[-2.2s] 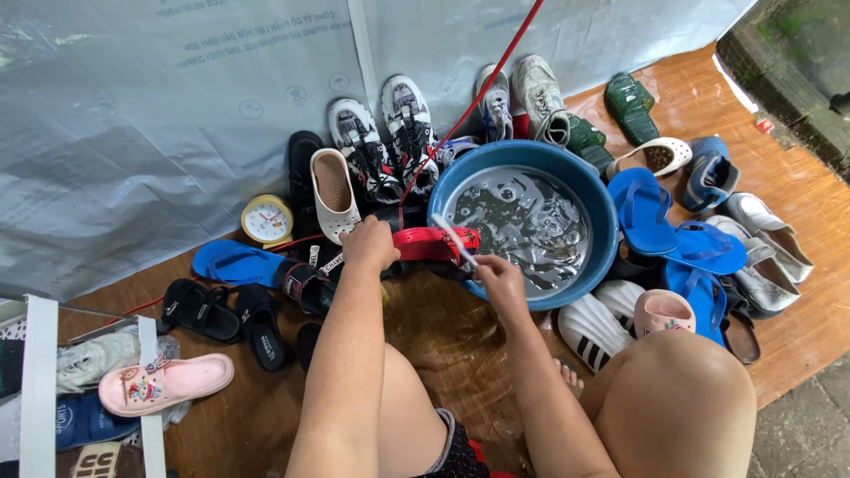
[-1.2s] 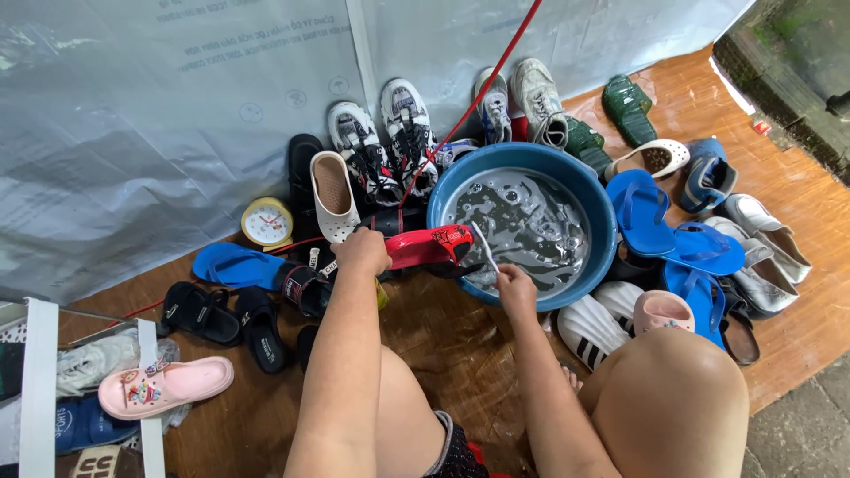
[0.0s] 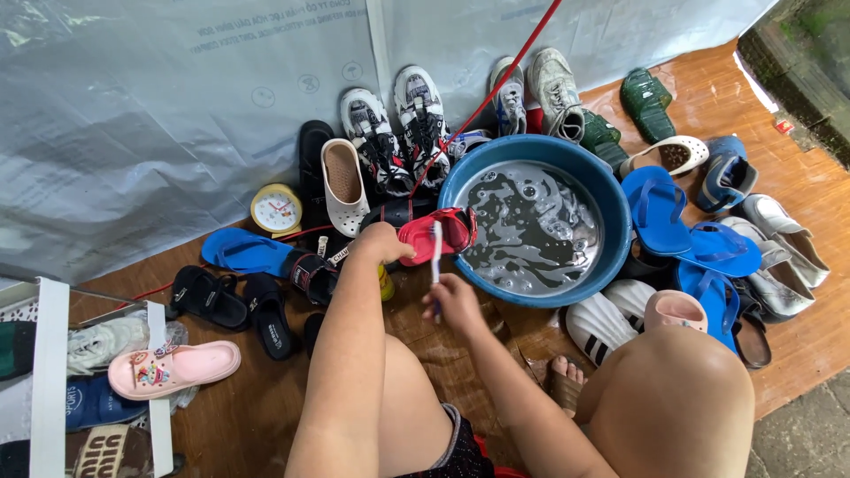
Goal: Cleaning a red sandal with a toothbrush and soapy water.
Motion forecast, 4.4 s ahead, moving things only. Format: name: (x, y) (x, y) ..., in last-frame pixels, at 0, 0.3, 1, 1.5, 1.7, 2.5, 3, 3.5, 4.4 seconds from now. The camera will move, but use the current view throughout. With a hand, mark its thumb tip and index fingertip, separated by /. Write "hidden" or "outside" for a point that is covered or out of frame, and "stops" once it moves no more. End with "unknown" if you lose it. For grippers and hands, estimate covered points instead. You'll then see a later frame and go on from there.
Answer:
white and purple toothbrush: (436, 266) (440, 269) (438, 264) (448, 255) (530, 240) (502, 255) (488, 255) (492, 258) (521, 260)
left hand: (413, 258)/(391, 247) (412, 260)/(391, 247) (419, 265)/(397, 248) (412, 250)/(389, 239) (407, 245)/(383, 235) (386, 248)/(381, 240) (380, 249)/(379, 241) (382, 249)/(378, 239) (400, 253)/(383, 239)
right hand: (434, 287)/(430, 283) (434, 293)/(431, 289) (436, 272)/(432, 272) (454, 271)/(452, 271) (527, 248)/(529, 249) (505, 259)/(500, 251) (491, 263)/(487, 254) (502, 265)/(495, 256) (534, 265)/(527, 257)

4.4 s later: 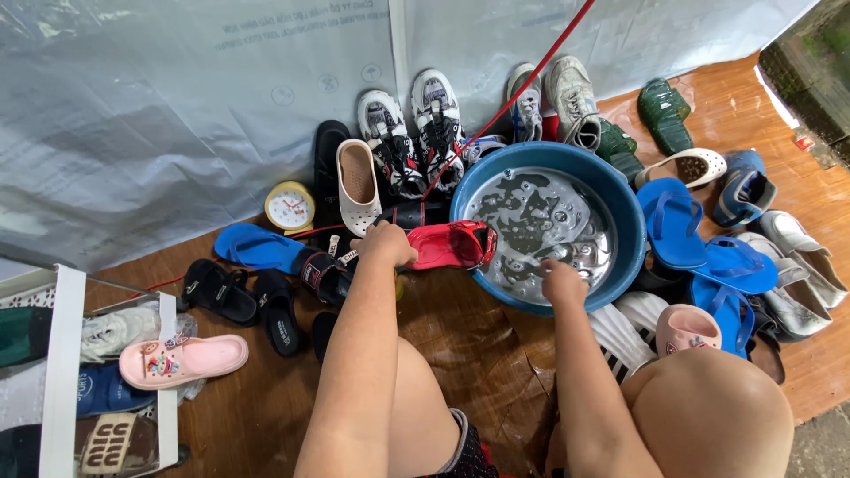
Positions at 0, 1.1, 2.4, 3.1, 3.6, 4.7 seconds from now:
white and purple toothbrush: (534, 267) (437, 287) (436, 282) (433, 283) (437, 280) (450, 287)
left hand: (414, 254)/(397, 240) (424, 263)/(402, 248) (428, 270)/(405, 253) (427, 267)/(409, 249) (431, 267)/(412, 248) (438, 272)/(424, 251)
right hand: (547, 273)/(540, 264) (445, 315)/(439, 306) (437, 312)/(427, 302) (437, 315)/(428, 305) (437, 306)/(431, 299) (448, 290)/(440, 289)

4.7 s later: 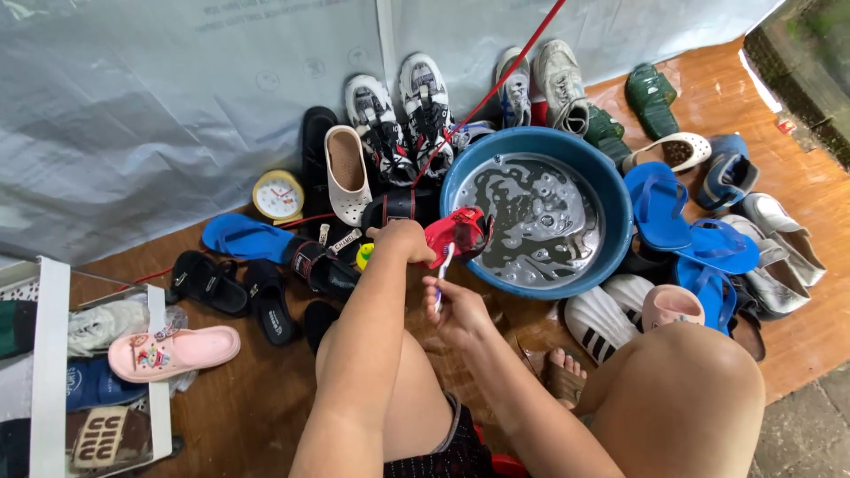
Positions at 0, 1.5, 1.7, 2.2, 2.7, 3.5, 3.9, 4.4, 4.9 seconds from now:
red sandal: (449, 234) (441, 226) (434, 228) (447, 229) (440, 226) (440, 215) (457, 224) (456, 229) (456, 231)
white and purple toothbrush: (442, 275) (469, 252) (459, 261) (444, 263) (453, 268) (456, 264) (464, 245) (475, 250) (536, 256)
left hand: (429, 261)/(415, 240) (430, 241)/(405, 233) (424, 247)/(400, 237) (425, 246)/(403, 243) (413, 244)/(399, 231) (423, 220)/(435, 214) (438, 227)/(435, 217) (427, 240)/(424, 223) (428, 239)/(422, 224)
right hand: (440, 278)/(432, 278) (488, 282)/(483, 278) (468, 285)/(464, 280) (452, 296)/(448, 289) (460, 298)/(455, 295) (461, 288)/(458, 283) (468, 276)/(462, 273) (478, 279)/(475, 281) (540, 275)/(543, 272)

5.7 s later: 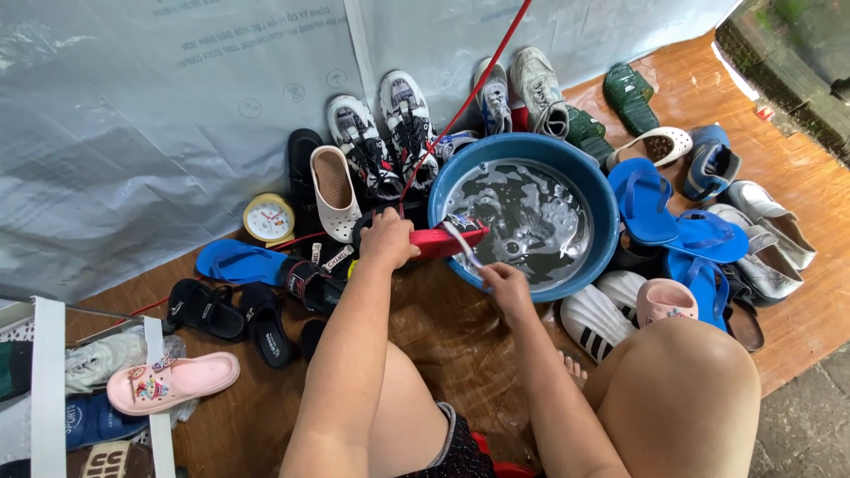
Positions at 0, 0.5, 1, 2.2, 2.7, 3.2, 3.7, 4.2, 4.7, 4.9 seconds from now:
white and purple toothbrush: (466, 250) (506, 250) (484, 248) (487, 245) (482, 244) (485, 245) (485, 249) (486, 256) (476, 261) (483, 265)
left hand: (418, 250)/(411, 236) (414, 255)/(408, 242) (412, 260)/(407, 246) (406, 250)/(403, 234) (408, 254)/(403, 237) (405, 256)/(401, 239) (400, 252)/(401, 239) (394, 242)/(396, 229) (401, 258)/(394, 262) (398, 265)/(387, 259)
right hand: (485, 268)/(484, 270) (511, 270)/(510, 272) (498, 269)/(497, 272) (499, 270)/(495, 271) (495, 269)/(492, 272) (495, 270)/(494, 274) (495, 272)/(496, 275) (495, 275)/(496, 280) (487, 283)/(486, 288) (489, 286)/(488, 292)

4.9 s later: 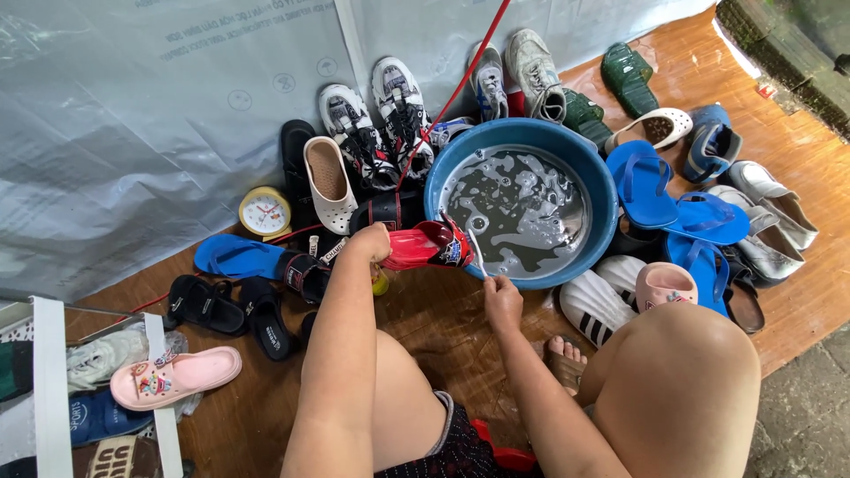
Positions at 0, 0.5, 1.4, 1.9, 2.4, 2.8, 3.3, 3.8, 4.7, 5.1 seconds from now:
left hand: (393, 259)/(382, 252) (396, 249)/(369, 232) (389, 253)/(382, 263) stops
right hand: (485, 279)/(484, 285) (485, 273)/(486, 277) (485, 294)/(480, 293) (481, 292)/(479, 291) (483, 283)/(481, 283) (491, 279)/(488, 279) (485, 277)/(484, 276) (502, 270)/(502, 272) (495, 274)/(492, 274) (492, 277)/(488, 278)

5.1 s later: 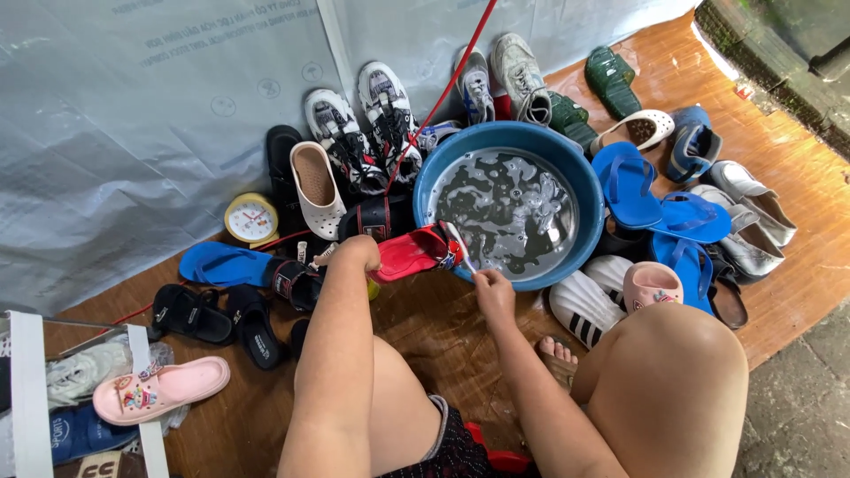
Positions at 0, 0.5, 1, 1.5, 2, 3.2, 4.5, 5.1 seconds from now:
white and purple toothbrush: (465, 254) (470, 260) (459, 262) (471, 270) (466, 268) (448, 277) (452, 261) (499, 242)
right hand: (478, 277)/(475, 278) (480, 284)/(475, 286) (472, 287)/(466, 288) (474, 295)/(467, 296) (471, 298)/(465, 298) (447, 300)/(443, 303) (460, 284)/(455, 289) (510, 264)/(511, 264)

